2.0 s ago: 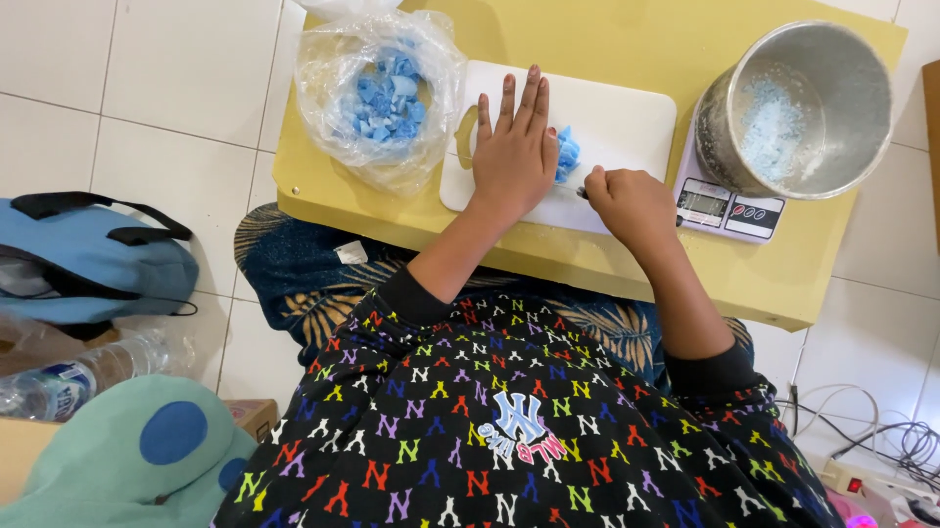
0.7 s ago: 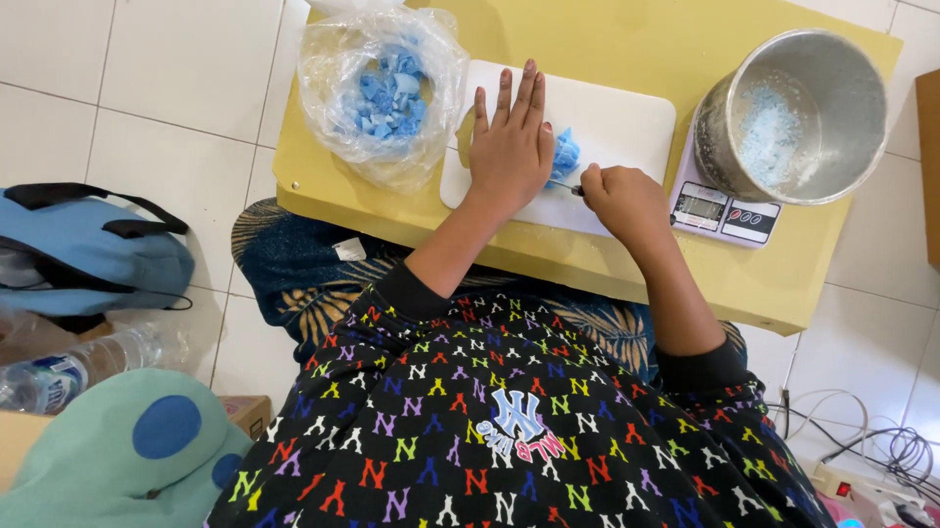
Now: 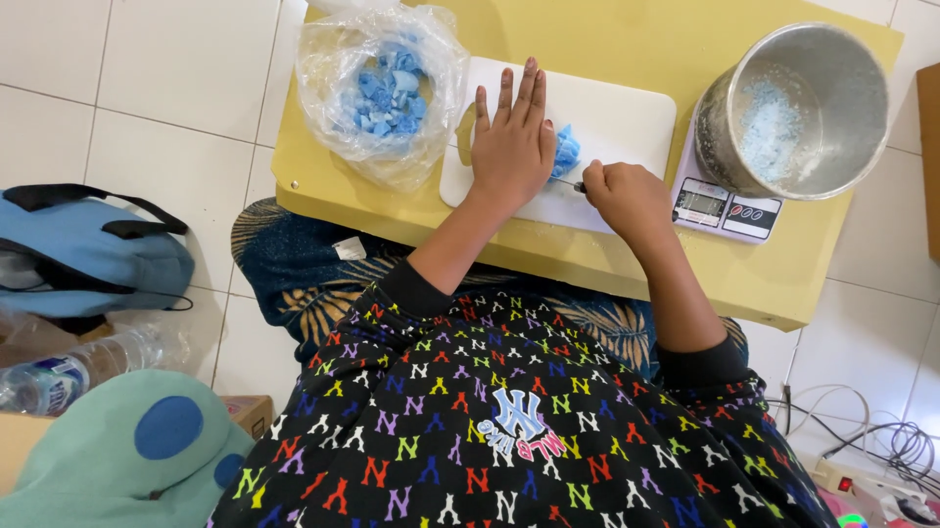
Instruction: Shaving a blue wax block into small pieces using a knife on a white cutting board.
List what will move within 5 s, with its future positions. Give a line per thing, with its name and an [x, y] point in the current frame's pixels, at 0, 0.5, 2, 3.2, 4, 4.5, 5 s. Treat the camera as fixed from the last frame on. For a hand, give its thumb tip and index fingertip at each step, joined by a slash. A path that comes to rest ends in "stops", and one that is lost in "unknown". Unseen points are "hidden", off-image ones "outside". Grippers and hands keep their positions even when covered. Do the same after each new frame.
red-handled knife: [566, 182] [563, 180] [563, 179] [568, 160] [559, 156] [575, 142] [560, 143]
left hand: [548, 122]/[540, 72] [547, 120]/[538, 70] [552, 116]/[546, 66] [553, 144]/[568, 105] [423, 85]/[412, 57] [385, 74]/[400, 46] [391, 107]/[395, 86]
right hand: [598, 165]/[610, 211] [595, 163]/[601, 211] [600, 163]/[598, 211] [611, 153]/[600, 201] [610, 154]/[609, 199] [610, 131]/[615, 196] [591, 146]/[597, 198]

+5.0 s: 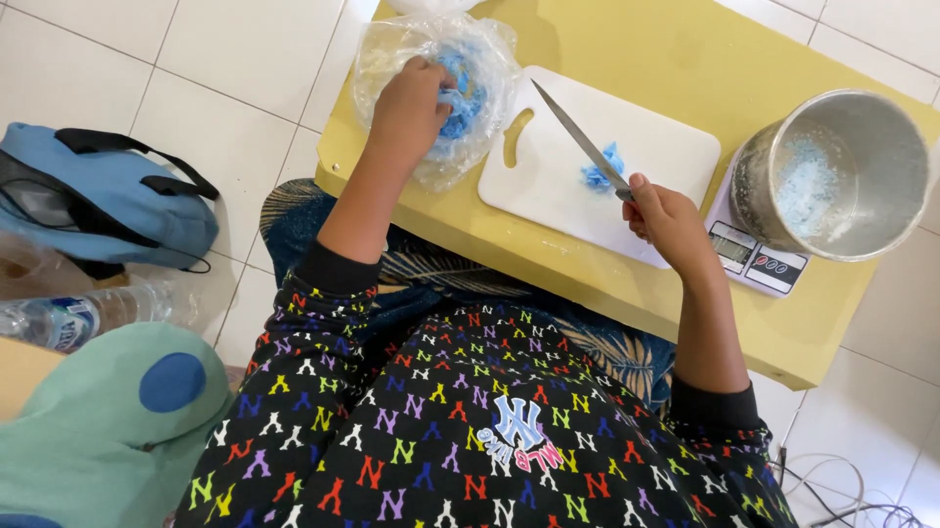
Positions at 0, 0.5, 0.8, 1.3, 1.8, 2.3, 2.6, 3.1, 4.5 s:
red-handled knife: [604, 166] [602, 160] [598, 170] [635, 161] [613, 187] [601, 185] [606, 190] [610, 186] [607, 193]
pale blue wax piece: hidden hidden hidden [522, 128] [580, 180] [598, 190] stops
left hand: [444, 107]/[452, 87] [456, 130]/[463, 97] [466, 109]/[471, 81] [520, 136]/[530, 119] [577, 188]/[577, 175] [602, 156]/[602, 145] [610, 126]/[613, 75] [613, 131]/[601, 81] [614, 134]/[600, 86]
right hand: [634, 173]/[631, 226] [613, 207]/[631, 226] [607, 214]/[622, 233] [640, 205]/[640, 225] [625, 222]/[633, 244] [628, 182]/[630, 224] [637, 178]/[640, 224] [641, 172]/[651, 220] [642, 182]/[636, 223]

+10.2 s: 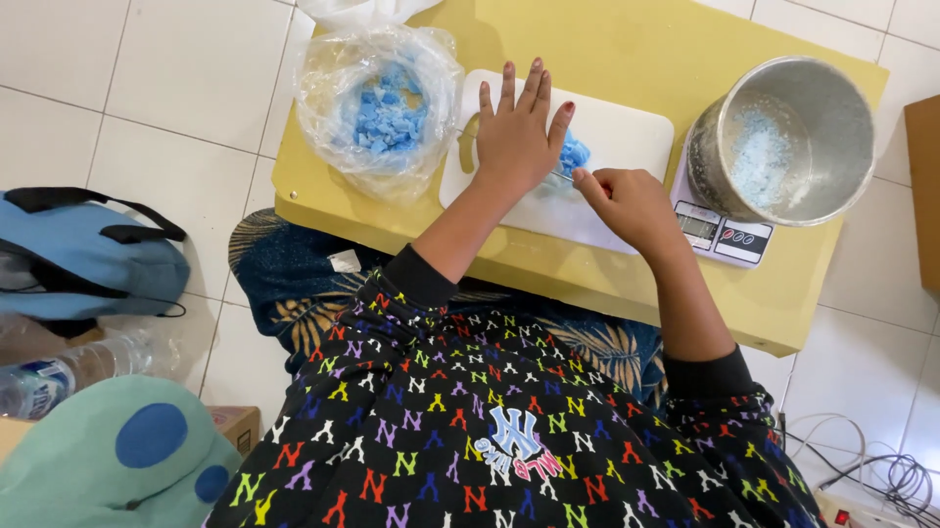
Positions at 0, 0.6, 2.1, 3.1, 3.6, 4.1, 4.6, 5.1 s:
right hand: [576, 172]/[617, 206] [576, 171]/[586, 199] [580, 156]/[591, 199] [577, 172]/[584, 212] [574, 167]/[583, 204] [577, 168]/[597, 219] [571, 165]/[577, 206] [594, 161]/[606, 209]

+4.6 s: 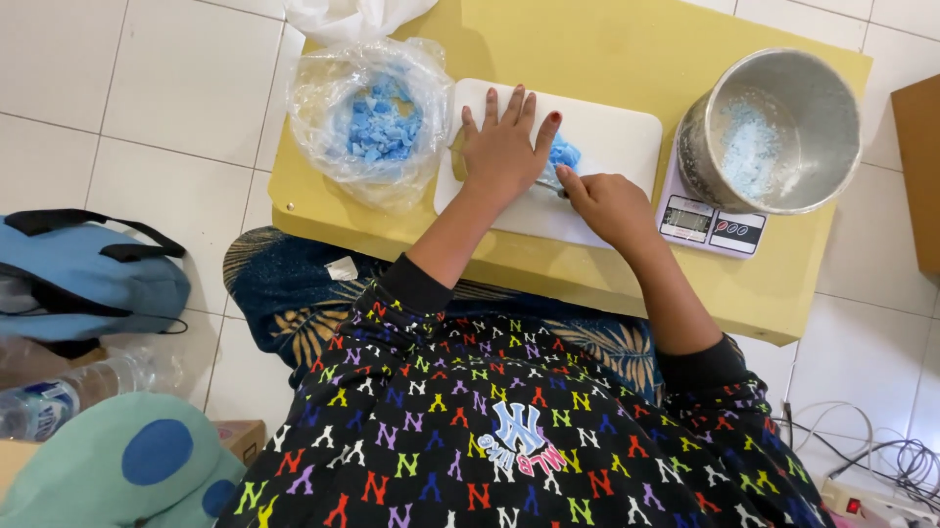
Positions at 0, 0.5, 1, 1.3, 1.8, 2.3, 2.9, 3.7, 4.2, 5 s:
red-handled knife: [551, 186] [555, 181] [559, 176] [558, 170] [557, 175] [555, 177] [552, 163] [550, 176] [549, 178] [564, 178]
left hand: [559, 122]/[531, 93] [557, 118]/[534, 82] [564, 106]/[538, 72] [563, 106]/[534, 71] [561, 110]/[535, 73] [562, 111]/[536, 73] [518, 146]/[522, 135] [541, 141]/[552, 113] [538, 121]/[528, 74] [566, 129]/[563, 73]
right hand: [561, 171]/[569, 210] [583, 165]/[598, 213] [586, 156]/[604, 208] [587, 154]/[606, 202] [583, 157]/[600, 205] [583, 161]/[599, 211] [586, 155]/[586, 205] [578, 158]/[590, 211] [577, 162]/[590, 213] [601, 165]/[598, 218]

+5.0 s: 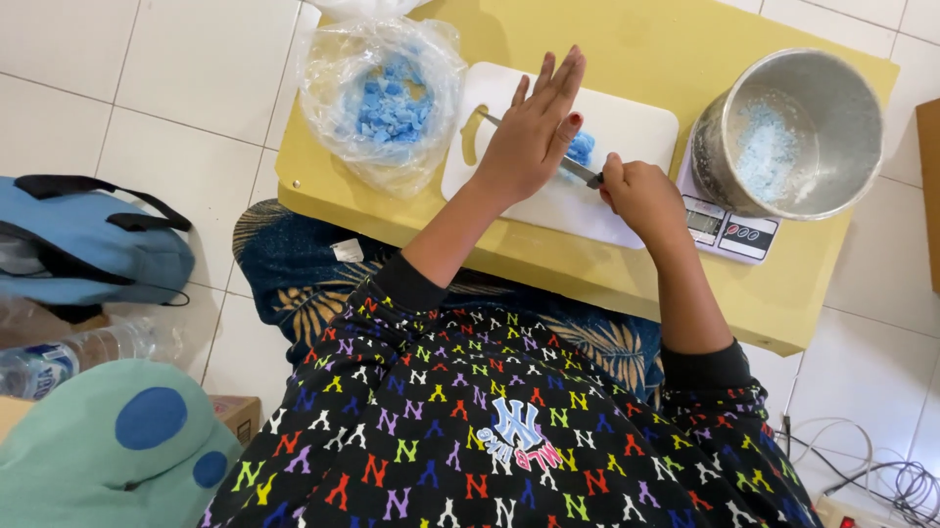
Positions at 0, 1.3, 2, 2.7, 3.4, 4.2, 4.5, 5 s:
red-handled knife: [576, 169] [550, 152] [552, 153] [554, 155] [562, 171] [566, 162] [569, 158] [576, 160]
blue wax chunk: hidden hidden [401, 145] [395, 132] [537, 166] [555, 171] stops
left hand: [581, 116]/[582, 59] [424, 117]/[430, 97] [403, 158]/[403, 136] [406, 143]/[391, 117] [550, 180]/[527, 158] [551, 181]/[541, 162] [548, 182]/[549, 163] [549, 183]/[550, 164]
right hand: [614, 157]/[608, 211] [590, 151]/[589, 213] [588, 153]/[591, 216] [591, 155]/[590, 217] [589, 176]/[593, 229] [587, 176]/[610, 214] [593, 178]/[610, 211] [602, 173]/[603, 213]

